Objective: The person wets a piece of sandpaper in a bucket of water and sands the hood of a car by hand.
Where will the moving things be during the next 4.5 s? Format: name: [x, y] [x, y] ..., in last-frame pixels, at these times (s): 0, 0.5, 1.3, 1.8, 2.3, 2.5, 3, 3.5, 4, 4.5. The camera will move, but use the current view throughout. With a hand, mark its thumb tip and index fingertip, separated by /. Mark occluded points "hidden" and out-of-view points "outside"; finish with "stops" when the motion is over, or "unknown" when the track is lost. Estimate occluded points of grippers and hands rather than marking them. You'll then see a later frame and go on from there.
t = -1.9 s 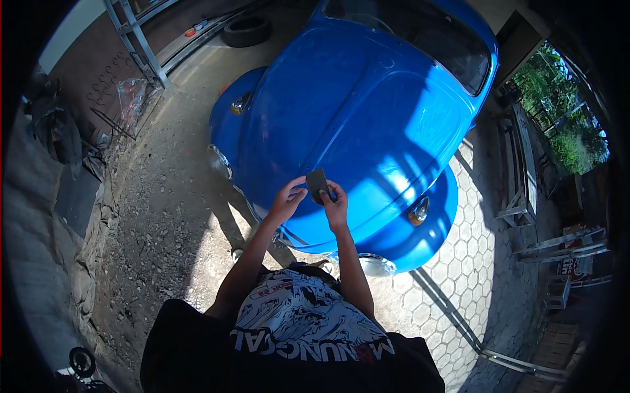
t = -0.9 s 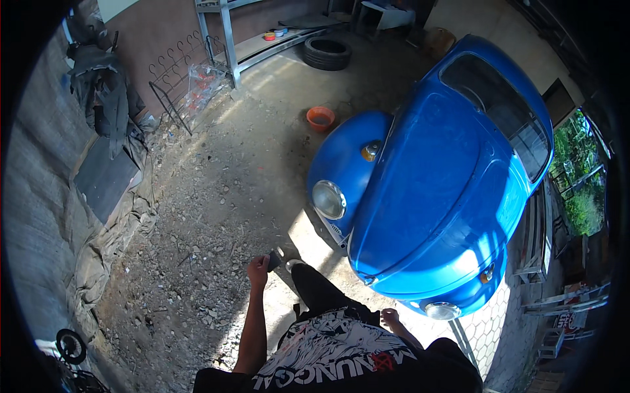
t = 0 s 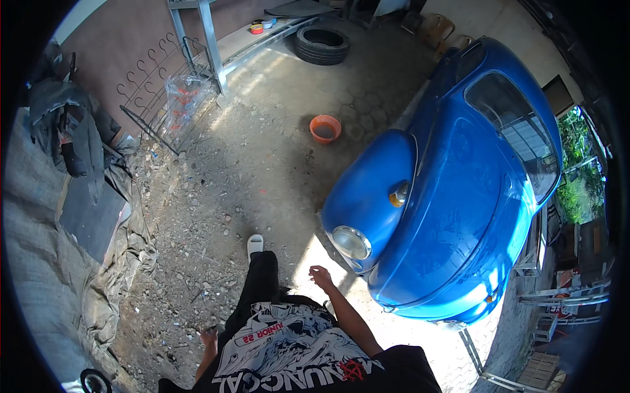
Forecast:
folded gray sandpaper: [252, 238] [225, 202] [307, 133] [323, 138] [317, 147] [319, 140] [336, 106] [336, 97] [332, 119] [354, 192]
left hand: [218, 324]/[213, 322] [225, 197]/[224, 196] [305, 129]/[303, 129] [319, 139]/[319, 134] [317, 143]/[321, 138] [317, 138]/[320, 135] [331, 105]/[330, 105] [330, 97]/[331, 95] [327, 117]/[331, 114] [349, 186]/[358, 184]
right hand: [309, 270]/[308, 268] [321, 221]/[322, 220] [317, 130]/[317, 133] [325, 140]/[325, 139] [317, 151]/[316, 150] [321, 143]/[322, 143] [336, 111]/[340, 109] [337, 99]/[339, 99] [335, 124]/[338, 124] [352, 196]/[355, 197]

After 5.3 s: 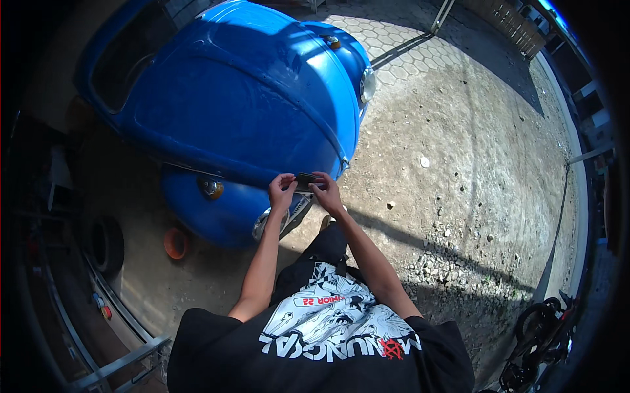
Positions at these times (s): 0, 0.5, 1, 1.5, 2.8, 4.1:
folded gray sandpaper: [305, 181] [324, 151] [327, 119] [313, 100] [320, 92] [318, 71]
left hand: [297, 182]/[293, 175] [319, 151]/[314, 147] [318, 143]/[312, 142] [328, 141]/[316, 141] [277, 113]/[252, 118] [276, 84]/[260, 83]
right hand: [310, 185]/[313, 174] [335, 155]/[335, 151] [330, 117]/[330, 115] [320, 106]/[313, 91] [312, 104]/[321, 89] [317, 85]/[314, 69]

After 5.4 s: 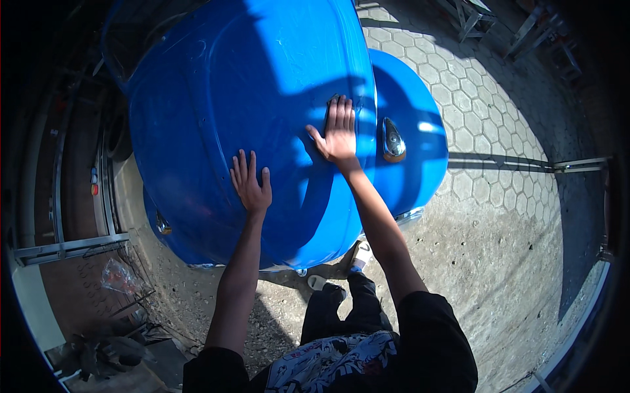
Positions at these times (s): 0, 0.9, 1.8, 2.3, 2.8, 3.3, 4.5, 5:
folded gray sandpaper: [338, 103] [340, 156] [343, 117] [345, 96] [336, 142] [354, 153] [348, 105] [319, 185]
right hand: [307, 129]/[337, 100] [314, 179]/[339, 153] unknown

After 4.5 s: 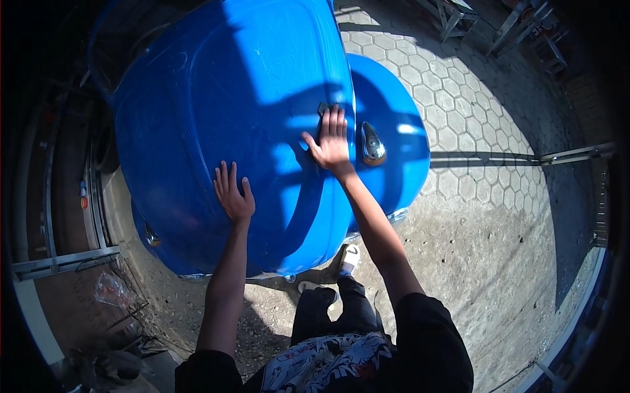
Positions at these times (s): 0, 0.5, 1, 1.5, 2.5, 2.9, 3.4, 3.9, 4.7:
folded gray sandpaper: [328, 110] [301, 191] [299, 106] [323, 148] [331, 73] [294, 184] [314, 138] [303, 158] [301, 215]
right hand: [304, 137]/[332, 111] [291, 224]/[302, 187] [281, 139]/[301, 109] [305, 175]/[327, 147] [309, 90]/[333, 70] [281, 217]/[294, 183] [298, 172]/[318, 142] [285, 197]/[298, 169] [283, 232]/[298, 211]

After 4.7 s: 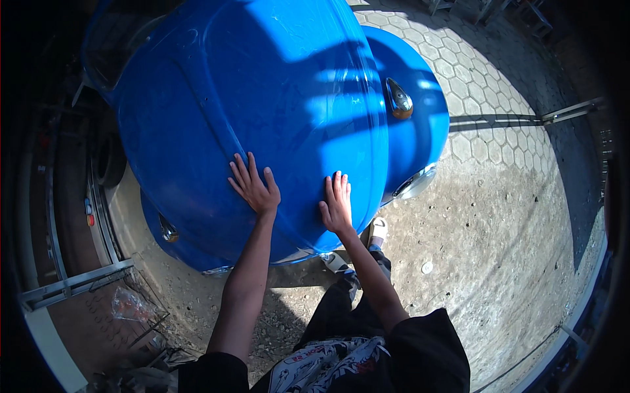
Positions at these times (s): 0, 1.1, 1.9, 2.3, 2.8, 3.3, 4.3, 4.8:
folded gray sandpaper: [337, 180] [334, 88] [321, 79] [321, 149] [367, 147] [371, 161] [342, 49] [354, 64]
right hand: [319, 201]/[333, 176] [327, 99]/[334, 81] [315, 87]/[322, 67] [317, 158]/[325, 137] [364, 153]/[372, 135] [362, 166]/[380, 151] [337, 53]/[345, 40] [351, 73]/[359, 60]

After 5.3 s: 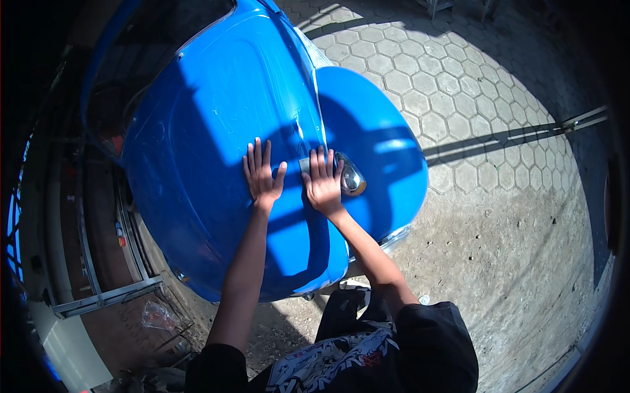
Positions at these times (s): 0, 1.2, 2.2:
folded gray sandpaper: [311, 165] [293, 180] [310, 282]
left hand: [289, 161]/[272, 139] [260, 281]/[262, 271] [306, 290]/[304, 277]
right hand: [308, 172]/[320, 149] [284, 194]/[295, 173] [316, 281]/[318, 274]

